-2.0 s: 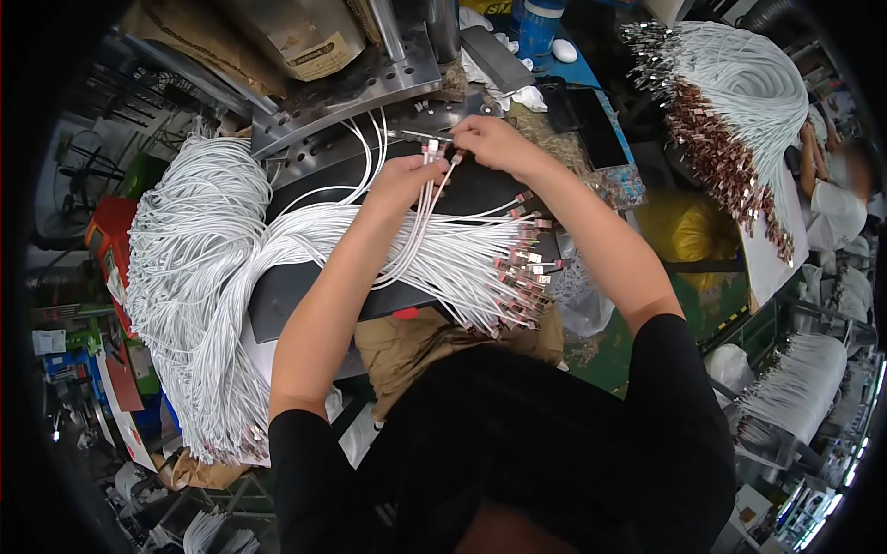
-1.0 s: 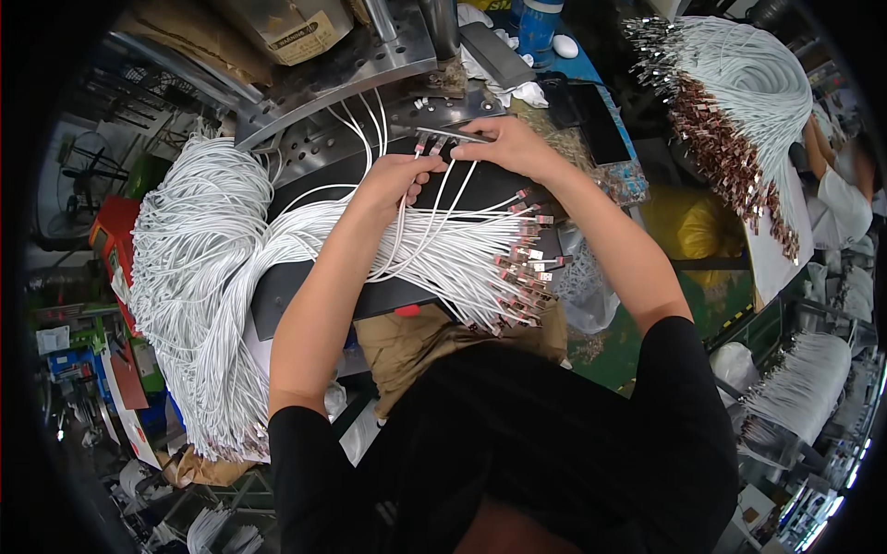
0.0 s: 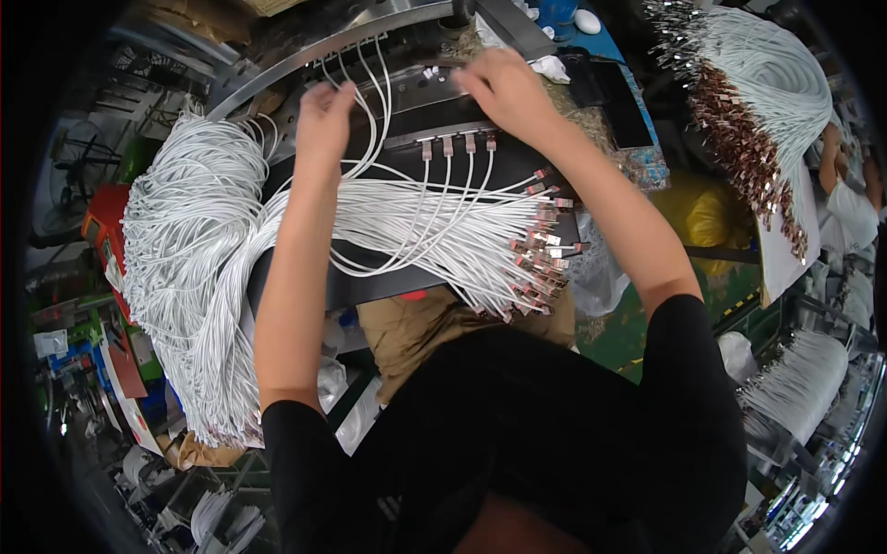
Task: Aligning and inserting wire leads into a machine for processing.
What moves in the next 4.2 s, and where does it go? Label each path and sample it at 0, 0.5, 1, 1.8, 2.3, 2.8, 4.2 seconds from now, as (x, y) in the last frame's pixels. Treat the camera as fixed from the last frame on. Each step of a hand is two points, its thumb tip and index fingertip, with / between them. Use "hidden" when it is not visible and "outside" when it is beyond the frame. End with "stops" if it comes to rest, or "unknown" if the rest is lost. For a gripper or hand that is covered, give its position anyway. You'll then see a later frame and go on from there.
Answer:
metal jig bar: hidden hidden (416, 92) (436, 100) stops
bunch of four white cables: (366, 104) (309, 104) hidden hidden hidden hidden hidden
bunch of four white cables: (449, 197) (449, 197) (449, 197) (376, 140) (368, 131) (373, 115) (373, 115)
left hand: (355, 75)/(351, 79) (337, 116)/(359, 124) (361, 213)/(360, 206) (384, 78)/(376, 78) (347, 71)/(334, 47) (339, 80)/(330, 64) (336, 314)/(349, 311)
right hand: (451, 85)/(465, 66) (380, 7)/outside (454, 83)/(452, 59) (393, 5)/outside (366, 67)/(365, 42) (414, 66)/(413, 55) (538, 276)/(533, 262)

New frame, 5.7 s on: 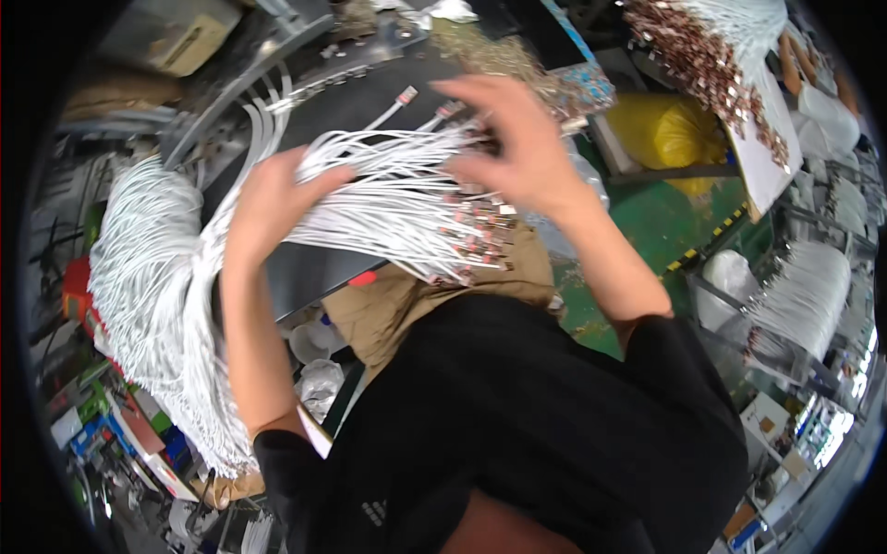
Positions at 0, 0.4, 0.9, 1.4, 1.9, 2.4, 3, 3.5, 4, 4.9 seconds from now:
metal jig bar: (353, 75) (353, 75) (353, 75) (353, 75) (328, 82) (348, 76) (347, 86) (364, 80) (361, 81) (365, 113)
bunch of four white cables: hidden (298, 145) (310, 130) (359, 160) (333, 150) (346, 155) (352, 157) (354, 156) (358, 156) (383, 170)
left hand: (328, 166)/(304, 171) (275, 180)/(282, 180) (283, 122)/(284, 141) (364, 158)/(383, 175) (331, 103)/(343, 103) (362, 112)/(367, 119) (365, 113)/(369, 122) (345, 109)/(357, 119) (348, 108)/(358, 117) (241, 88)/(258, 92)
right hand: (467, 150)/(461, 100) (346, 122)/(298, 72) (360, 135)/(349, 127) (341, 100)/(331, 101) (370, 84)/(355, 58) (378, 68)/(368, 70) (377, 90)/(370, 83) (376, 93)/(382, 84) (378, 101)/(382, 87) (338, 51)/(336, 40)

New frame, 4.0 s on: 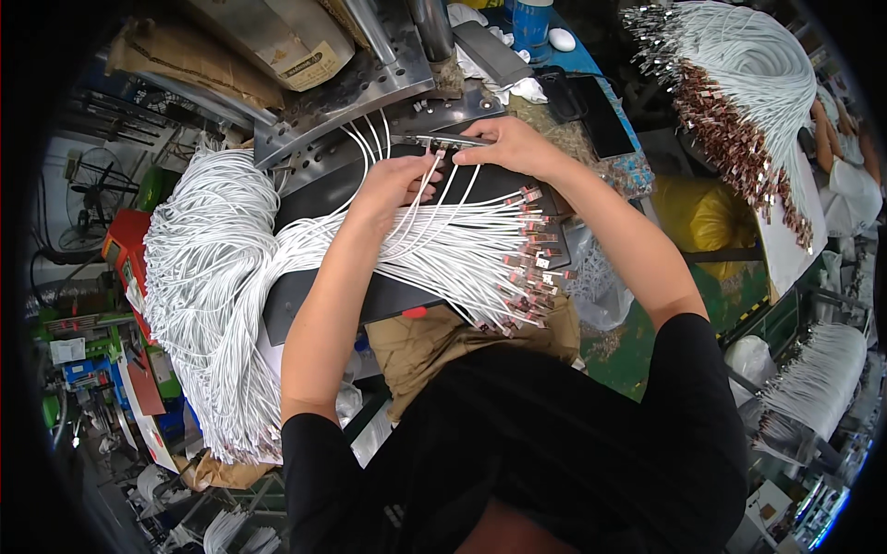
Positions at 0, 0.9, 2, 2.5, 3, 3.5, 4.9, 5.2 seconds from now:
metal jig bar: hidden hidden (374, 126) (443, 116) stops
metal jig bar: (443, 138) (442, 168) (442, 168) (406, 136) hidden hidden hidden hidden
bunch of four white cables: (370, 141) (367, 151) (206, 264) hidden hidden hidden hidden hidden
bunch of four white cables: (432, 205) (451, 222) (451, 222) (415, 188) (382, 149) (379, 153) (364, 153) (364, 153)
white plastic molding runner: hidden hidden (390, 138) (423, 150) stops
left hand: (430, 161)/(437, 170) (337, 116)/(350, 123) (200, 263)/(222, 285) (443, 219)/(430, 221) (380, 109)/(372, 125) (347, 112)/(338, 88) (363, 321)/(379, 319) (356, 320)/(374, 319)
right hand: (457, 161)/(460, 147) (430, 107)/(429, 96) (416, 108)/(417, 93) (446, 126)/(439, 112) (373, 48)/(376, 49) (354, 108)/(358, 82) (595, 300)/(595, 291) (594, 292)/(592, 276)

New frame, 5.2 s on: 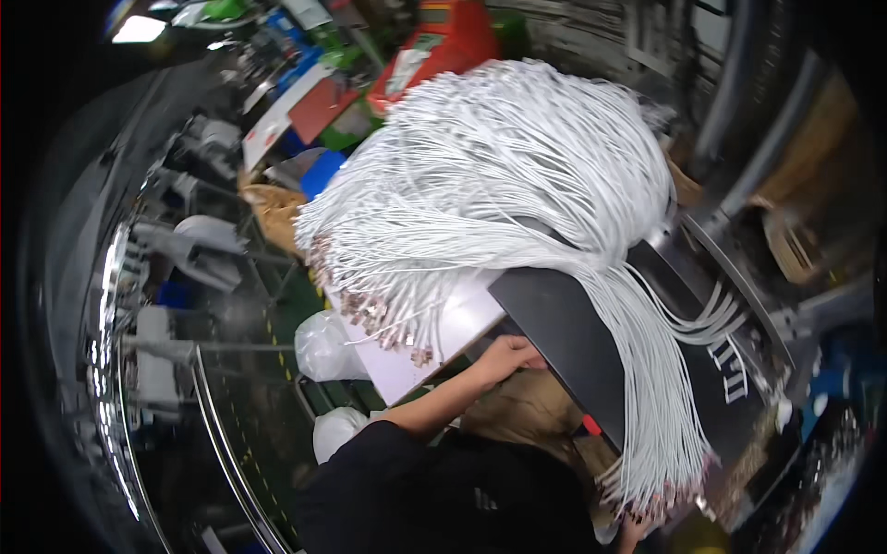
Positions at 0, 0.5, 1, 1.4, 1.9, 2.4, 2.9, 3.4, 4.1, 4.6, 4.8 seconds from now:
metal jig bar: (751, 356) (751, 356) (751, 356) (751, 356) (751, 356) (751, 356) (751, 356) (751, 356) (741, 340) (734, 336) (728, 339)
bunch of four white cables: hidden hidden hidden (716, 303) (697, 367) (706, 340) (714, 359) (670, 405) (681, 350) (677, 364) (675, 368)
white plastic molding runner: (729, 368) (729, 368) (673, 544) hidden hidden hidden hidden hidden hidden hidden hidden
left hand: (537, 344)/(542, 356) (612, 454)/(668, 423) (639, 311)/(653, 292) (671, 281)/(664, 263) (675, 335)/(676, 324) (684, 315)/(677, 313) (703, 351)/(692, 334) (682, 420)/(669, 433) (719, 350)/(713, 354) (710, 374)/(706, 374) (711, 381)/(706, 381)
right hand: (618, 505)/(630, 497) (725, 452)/(725, 433) (685, 537)/(675, 529) (677, 532)/(677, 526) (723, 417)/(745, 398) (718, 401)/(728, 385) (734, 403)/(742, 394) (724, 405)/(723, 391) (750, 377)/(765, 359) (733, 374)/(726, 361) (732, 370)/(728, 356)

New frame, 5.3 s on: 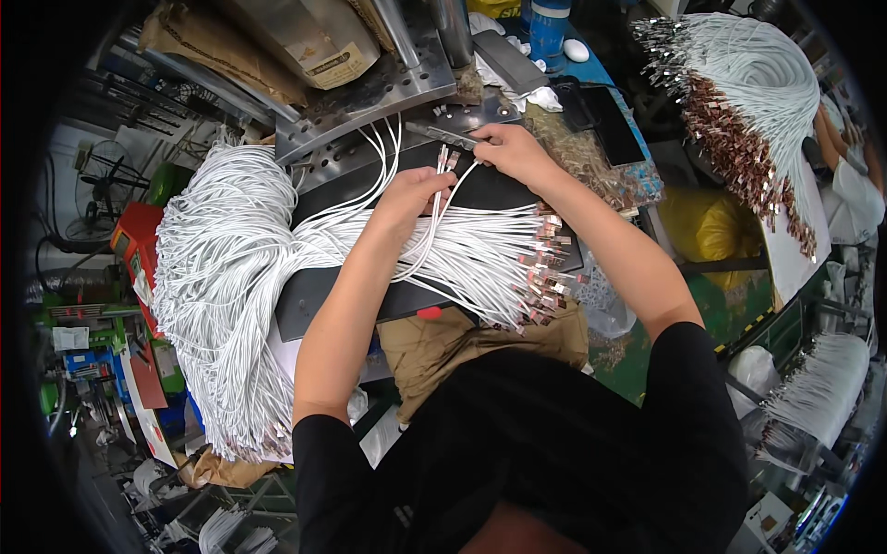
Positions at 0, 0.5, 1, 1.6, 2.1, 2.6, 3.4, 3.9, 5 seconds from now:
metal jig bar: (446, 136) (457, 137) (461, 144) (455, 156) (447, 167) (447, 167) (376, 100) hidden hidden
metal jig bar: hidden hidden hidden hidden hidden (375, 124) (440, 129) stops
bunch of four white cables: (385, 152) (385, 152) (385, 152) (385, 152) (377, 142) (166, 235) hidden hidden hidden
bunch of four white cables: (439, 208) (439, 205) (439, 208) (445, 216) (454, 222) (454, 222) (398, 168) (398, 150) (384, 151)
white plastic molding runner: hidden hidden hidden hidden hidden (380, 104) (431, 148) stops
left hand: (449, 175)/(454, 183) (442, 169)/(443, 179) (433, 169)/(434, 183) (432, 184)/(431, 195) (366, 117)/(386, 129) (169, 222)/(179, 229) (425, 193)/(412, 199) (384, 101)/(371, 90) (369, 338)/(386, 341)
right hand: (478, 151)/(473, 142) (468, 153)/(476, 142) (467, 165)/(473, 151) (469, 174)/(467, 157) (399, 48)/(399, 43) (393, 74)/(395, 65) (416, 78)/(414, 67) (397, 52)/(394, 45) (610, 265)/(611, 274)

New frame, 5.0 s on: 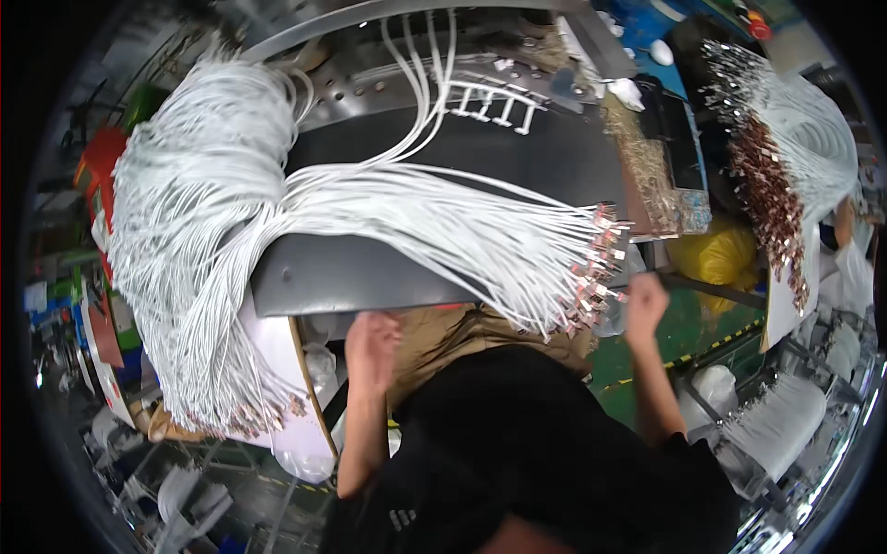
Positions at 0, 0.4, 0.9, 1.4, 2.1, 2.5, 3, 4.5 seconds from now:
left hand: (360, 315)/(379, 320) (332, 289)/(354, 292) (393, 221)/(409, 232) (397, 223)/(409, 234) (496, 268)/(505, 188) (434, 222)/(434, 156) (499, 232)/(507, 176) (354, 127)/(349, 142)
right hand: (633, 276)/(631, 285) (539, 288)/(550, 267) (528, 293)/(535, 270) (534, 301)/(539, 276) (506, 142)/(498, 125) (593, 180)/(581, 174) (514, 169)/(495, 145) (486, 157)/(484, 130)

